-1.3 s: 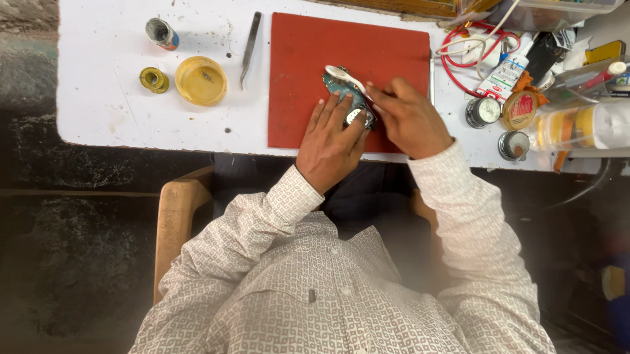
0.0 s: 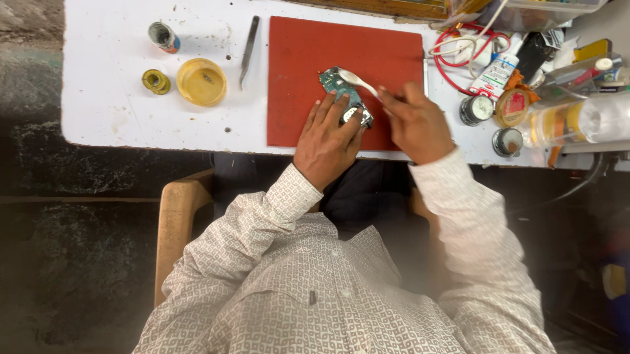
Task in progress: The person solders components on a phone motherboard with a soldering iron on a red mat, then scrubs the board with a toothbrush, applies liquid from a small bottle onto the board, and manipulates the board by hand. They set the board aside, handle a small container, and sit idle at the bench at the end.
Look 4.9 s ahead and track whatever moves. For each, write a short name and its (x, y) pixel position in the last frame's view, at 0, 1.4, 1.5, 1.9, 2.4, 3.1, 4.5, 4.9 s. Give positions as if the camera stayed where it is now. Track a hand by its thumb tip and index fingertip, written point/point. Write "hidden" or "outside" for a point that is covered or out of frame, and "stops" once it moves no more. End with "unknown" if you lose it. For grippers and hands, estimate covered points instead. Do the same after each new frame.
green phone motherboard: (345, 97) (345, 96) (347, 96) (347, 97) (342, 96) (341, 106) (329, 108) (331, 109)
purple and white toothbrush: (382, 97) (367, 107) (385, 112) (418, 88) (541, 81) (470, 68) (479, 86) (479, 86)
white glue tube: (495, 76) (495, 76) (495, 76) (495, 76) (495, 76) (495, 76) (519, 62) (519, 105)
small white tube cap: (515, 45) (515, 45) (515, 45) (515, 45) hidden hidden (531, 28) (458, 88)
left hand: (360, 128)/(358, 113) (360, 131)/(362, 114) (361, 131)/(363, 115) (361, 131)/(363, 113) (369, 121)/(333, 85) (325, 115)/(350, 93) (331, 123)/(334, 98) (334, 122)/(330, 94)
right hand: (387, 108)/(376, 90) (382, 111)/(361, 97) (391, 113)/(369, 100) (425, 98)/(411, 86) (517, 99)/(535, 85) (466, 72)/(481, 65) (515, 61)/(531, 58) (505, 120)/(531, 118)

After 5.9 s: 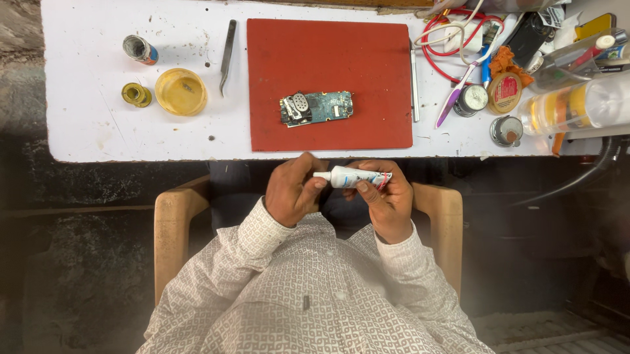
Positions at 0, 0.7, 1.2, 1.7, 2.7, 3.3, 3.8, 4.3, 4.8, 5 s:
purple and white toothbrush: (467, 75) (469, 72) (462, 122) (369, 151) (474, 101) (517, 70) (523, 78) stops
white glue tube: (359, 178) (333, 173) (333, 180) (331, 181) (334, 178) (342, 175) (355, 166) (383, 149) (398, 106) (387, 105)
small white tube cap: (321, 176) (314, 152) hidden hidden hidden (310, 150) (315, 150) (334, 144) (346, 142) (346, 142)
left hand: (326, 178)/(319, 174) (337, 144)/(325, 124) (341, 146)/(330, 108) (336, 145)/(329, 107) (338, 144)/(331, 111) (337, 138)/(334, 131) (344, 132)/(338, 139) (334, 139)/(332, 148) (356, 142)/(339, 145) (355, 143)/(339, 146)
right hand: (361, 186)/(362, 169) (441, 97)/(468, 88) (446, 143)/(463, 115) (375, 179)/(372, 148) (466, 122)/(477, 98) (498, 102)/(513, 82) (367, 188)/(375, 142) (383, 156)/(389, 138) (395, 112)/(406, 97) (386, 110)/(396, 96)

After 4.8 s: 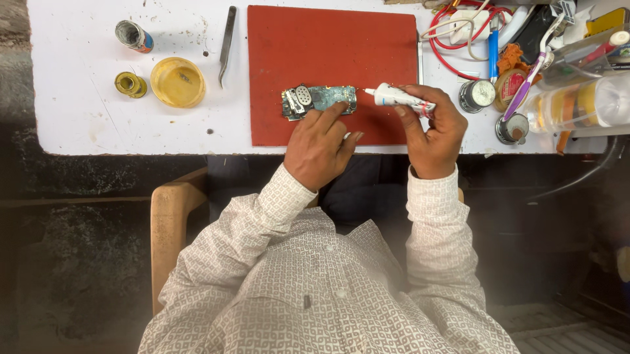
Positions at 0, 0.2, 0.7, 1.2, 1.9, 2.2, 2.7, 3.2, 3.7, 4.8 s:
white glue tube: (402, 98) (392, 98) (389, 99) (389, 99) (417, 117) (374, 137) (341, 155) (333, 158) (336, 165) (335, 168)
small white tube cap: (348, 136) (347, 135) (348, 138) (349, 139) (345, 138) (353, 152) (352, 150) (397, 140) (392, 128) (374, 125)
left hand: (357, 136)/(339, 138) (356, 136)/(339, 139) (358, 138)/(340, 142) (357, 139)/(341, 143) (354, 140)/(338, 143) (349, 151)/(349, 153) (341, 141)/(352, 151) (341, 152)/(336, 148) (347, 167)/(349, 125) (349, 176)/(353, 136)
right hand: (397, 105)/(409, 90) (388, 102)/(399, 88) (385, 103)/(395, 90) (385, 103)/(396, 90) (420, 123)/(428, 107) (378, 148)/(387, 134) (345, 158)/(359, 142) (398, 144)/(396, 129) (396, 129)/(399, 117) (379, 128)/(385, 114)

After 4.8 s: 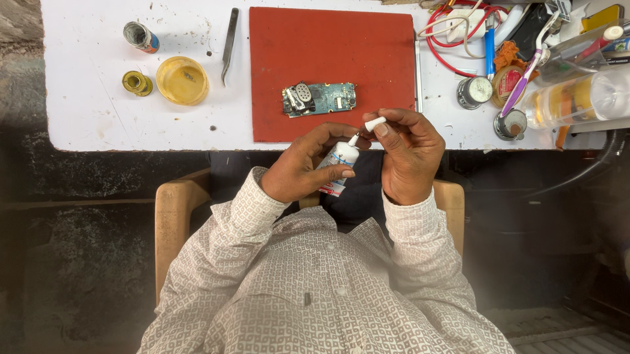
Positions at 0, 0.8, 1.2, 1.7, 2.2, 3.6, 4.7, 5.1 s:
white glue tube: (337, 167) (338, 168) (336, 171) (338, 172) (335, 176) (434, 97) (449, 92) (449, 92)
small white tube cap: (375, 124) (375, 122) (370, 122) (361, 132) (360, 150) (439, 64) (447, 58) (447, 58)
left hand: (351, 175)/(355, 135) (352, 175)/(357, 136) (351, 177)/(359, 138) (350, 177)/(351, 140) (346, 181)/(351, 128) (353, 122)/(343, 98) (339, 115)/(342, 92) (339, 114)/(342, 92)
right hand: (380, 127)/(385, 113) (380, 125)/(385, 111) (372, 126)/(379, 112) (368, 132)/(370, 124) (362, 142)/(365, 144) (431, 106)/(445, 88) (378, 105)/(367, 93) (375, 109)/(361, 94)

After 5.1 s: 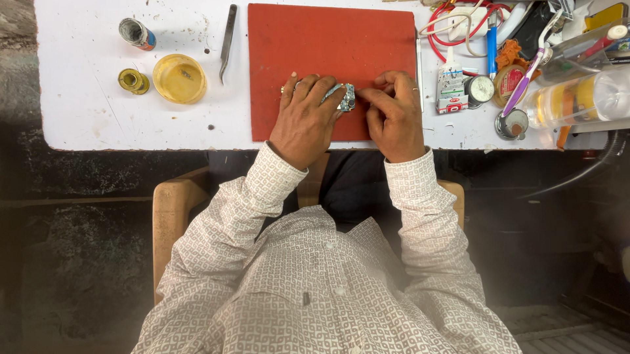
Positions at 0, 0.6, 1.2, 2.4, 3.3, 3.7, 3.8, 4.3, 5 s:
left hand: (339, 110)/(342, 88) (337, 110)/(341, 90) (338, 111)/(341, 92) (339, 111)/(342, 91) (339, 111)/(342, 91) (340, 111)/(341, 92) (340, 110)/(342, 91) (340, 112)/(341, 92) (335, 110)/(343, 66)
right hand: (376, 106)/(361, 91) (374, 107)/(358, 87) (372, 109)/(357, 89) (374, 109)/(359, 89) (378, 107)/(361, 84) (382, 106)/(364, 81) (383, 104)/(367, 79) (385, 90)/(395, 89) (388, 111)/(388, 101)

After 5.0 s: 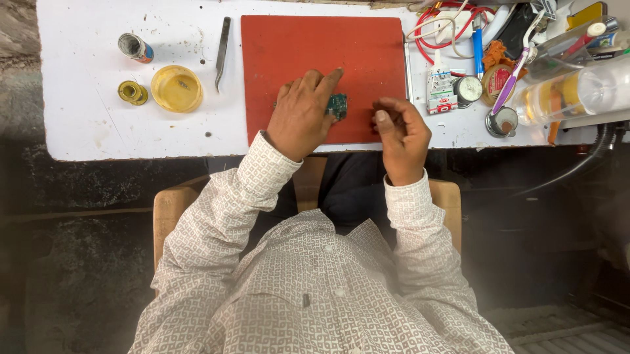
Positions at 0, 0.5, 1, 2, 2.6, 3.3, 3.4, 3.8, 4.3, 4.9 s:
green phone motherboard: (320, 107) (328, 108) (342, 100) (346, 103) (347, 104) (343, 106) stops
left hand: (331, 115)/(336, 72) (339, 93)/(338, 85) (344, 71)/(346, 71) (347, 76)/(352, 74) (346, 74)/(351, 75) (342, 63)/(346, 77) stops
right hand: (382, 114)/(381, 105) (364, 85)/(367, 68) (359, 68)/(375, 42) (358, 63)/(357, 57) (359, 66)/(356, 58) (355, 67)/(351, 61) (355, 67)/(350, 62) (353, 67)/(350, 62) (355, 65)/(351, 62) (349, 67)/(348, 65)

